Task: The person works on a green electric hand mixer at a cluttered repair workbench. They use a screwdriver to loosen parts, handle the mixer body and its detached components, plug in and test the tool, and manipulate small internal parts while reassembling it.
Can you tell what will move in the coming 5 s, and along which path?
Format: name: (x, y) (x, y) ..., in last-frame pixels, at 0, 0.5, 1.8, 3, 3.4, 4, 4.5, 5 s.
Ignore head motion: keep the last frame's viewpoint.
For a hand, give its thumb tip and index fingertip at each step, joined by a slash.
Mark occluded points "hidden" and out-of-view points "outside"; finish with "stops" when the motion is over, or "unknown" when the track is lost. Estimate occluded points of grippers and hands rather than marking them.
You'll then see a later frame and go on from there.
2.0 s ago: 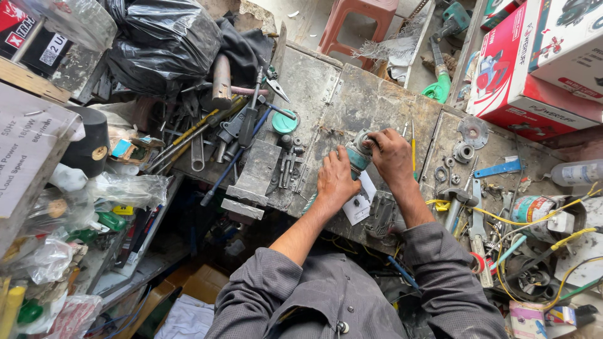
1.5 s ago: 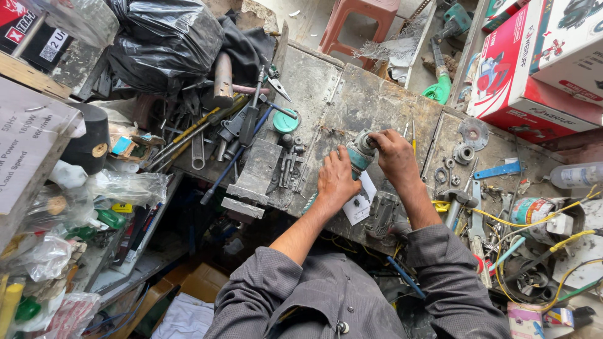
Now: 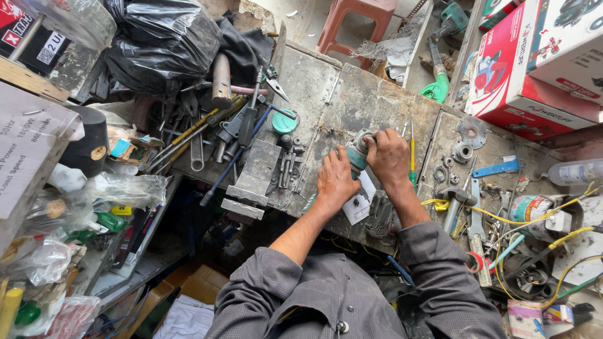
right hand: (366, 138)/(374, 140) (376, 146)/(367, 137) (371, 142)/(370, 136) (370, 142)/(371, 136) (381, 144)/(369, 135) (366, 134)/(379, 142) (381, 145)/(379, 141) (365, 133)/(378, 143)

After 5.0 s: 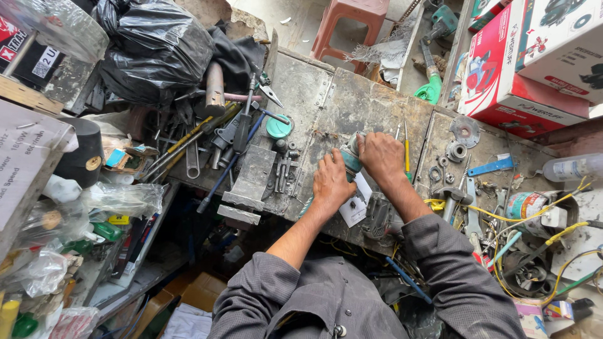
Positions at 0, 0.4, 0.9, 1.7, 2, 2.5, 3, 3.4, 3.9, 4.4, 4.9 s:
green angle grinder: (347, 166) (347, 169) (349, 172) (350, 171) (352, 176) (353, 177) (351, 172) (350, 170) (348, 169) (353, 176) (349, 191)
left hand: (351, 183)/(332, 149) (351, 184)/(334, 151) (352, 188)/(333, 154) (355, 188)/(336, 152) (360, 195)/(336, 158) (349, 209)/(337, 167) (347, 205)/(334, 159) (347, 204)/(333, 157) (346, 204)/(332, 158) (348, 206)/(334, 161) (341, 234)/(320, 192)
right hand: (357, 136)/(371, 146) (358, 144)/(369, 146) (367, 151)/(370, 149) (387, 208)/(397, 199) (393, 213)/(402, 205) (397, 197)/(403, 189) (372, 148)/(371, 144) (373, 147)/(371, 141) (360, 142)/(370, 140) (408, 229)/(412, 226) (403, 239)/(411, 235)

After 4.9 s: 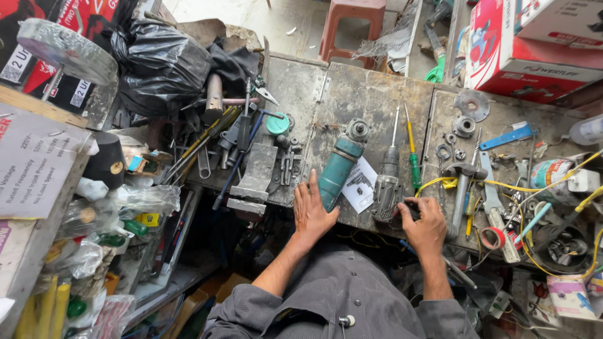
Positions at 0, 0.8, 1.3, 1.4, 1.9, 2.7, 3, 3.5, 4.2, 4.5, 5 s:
green angle grinder: (340, 165) (336, 161) (348, 157) (348, 157) (344, 157) (335, 157) (335, 157) (334, 154) (333, 153) (333, 156) (333, 161)
grey cordless drill driver: (387, 196) (387, 196) (387, 196) (387, 196) (386, 196) (479, 223) (464, 224) (452, 210) (405, 184) (412, 180) (442, 158)
small green vented cover: hidden (334, 188) (345, 183) (346, 184) (344, 183) (338, 182) (337, 182) (337, 179) (336, 178) hidden hidden
left hand: (338, 208)/(311, 168) (346, 200)/(333, 176) (356, 193)/(335, 169) (355, 194)/(332, 168) (354, 189)/(325, 164) (340, 185)/(320, 161) (338, 184)/(321, 161) (337, 181)/(322, 159) (335, 181)/(324, 162) (334, 185)/(327, 174) (336, 188)/(330, 183)
right hand: (400, 206)/(408, 202) (401, 202)/(409, 199) (400, 202)/(407, 199) (401, 205)/(407, 198) (394, 215)/(398, 181) (438, 251)/(442, 224) (422, 248)/(431, 226) (419, 232)/(419, 193) (368, 203)/(365, 158) (378, 207)/(380, 165) (411, 202)/(399, 171)

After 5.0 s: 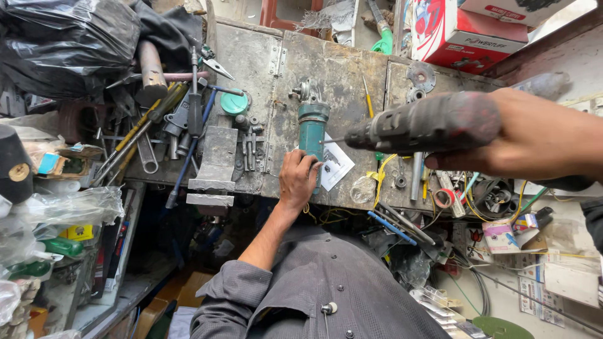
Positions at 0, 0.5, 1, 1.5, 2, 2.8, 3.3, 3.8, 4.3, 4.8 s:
green angle grinder: (312, 137) (312, 136) (316, 138) (316, 138) (318, 132) (318, 129) (319, 129) (323, 125) stops
grey cordless drill driver: (435, 124) (417, 143) (352, 165) (345, 154) stops
white plug with yellow wire: (513, 138) (513, 138) (513, 138) (513, 138) (511, 137) (508, 129) (540, 112) (551, 105) (563, 101) (556, 100)
left hand: (320, 164)/(314, 160) (324, 163)/(310, 160) (297, 136)/(290, 134) (295, 135)/(295, 132) (313, 137)/(303, 131) (333, 146)/(307, 117) (336, 148)/(312, 118) (338, 143)/(315, 113) (340, 140)/(317, 111) (339, 146)/(317, 117)
right hand: (431, 170)/(410, 139) (404, 170)/(416, 120) (367, 176)/(365, 145) (400, 157)/(407, 132) (531, 129)/(498, 127) (524, 117)/(503, 118) (554, 100)/(530, 99) (570, 96)/(536, 95) (572, 90)/(555, 96) (549, 87)/(580, 97)

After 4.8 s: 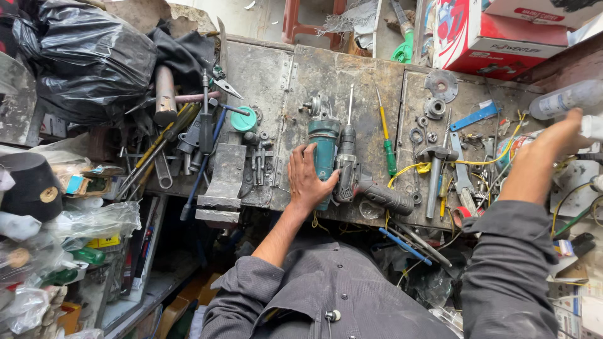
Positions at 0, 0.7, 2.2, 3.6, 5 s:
small green vented cover: hidden (321, 191) (322, 184) hidden (305, 185)
left hand: (336, 172)/(313, 144) (277, 204)/(276, 193) (332, 181)/(311, 159) (329, 178)/(316, 163) (315, 183)/(299, 173)
right hand: (582, 110)/outside (431, 186)/(436, 179) (366, 176)/(367, 172) (337, 170)/(338, 164) (373, 172)/(367, 172)

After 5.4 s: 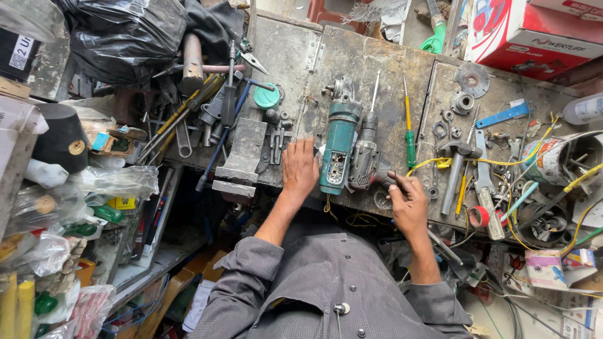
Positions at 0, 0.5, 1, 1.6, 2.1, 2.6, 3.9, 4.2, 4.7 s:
small carbon brush: hidden hidden hidden hidden hidden hidden hidden (339, 159) (326, 160)
left hand: (315, 159)/(311, 137) (327, 173)/(326, 162) (336, 170)/(333, 164) (337, 167)/(334, 161) (332, 168)/(330, 157) (330, 169)/(328, 156) (333, 159)/(335, 153) (332, 159)/(333, 153) (315, 156)/(318, 152)
right hand: (392, 186)/(390, 173) (372, 190)/(372, 180) (357, 192)/(359, 180) (350, 184)/(352, 173) (338, 179)/(339, 169) (333, 179)/(334, 168) (341, 177)/(344, 164) stops

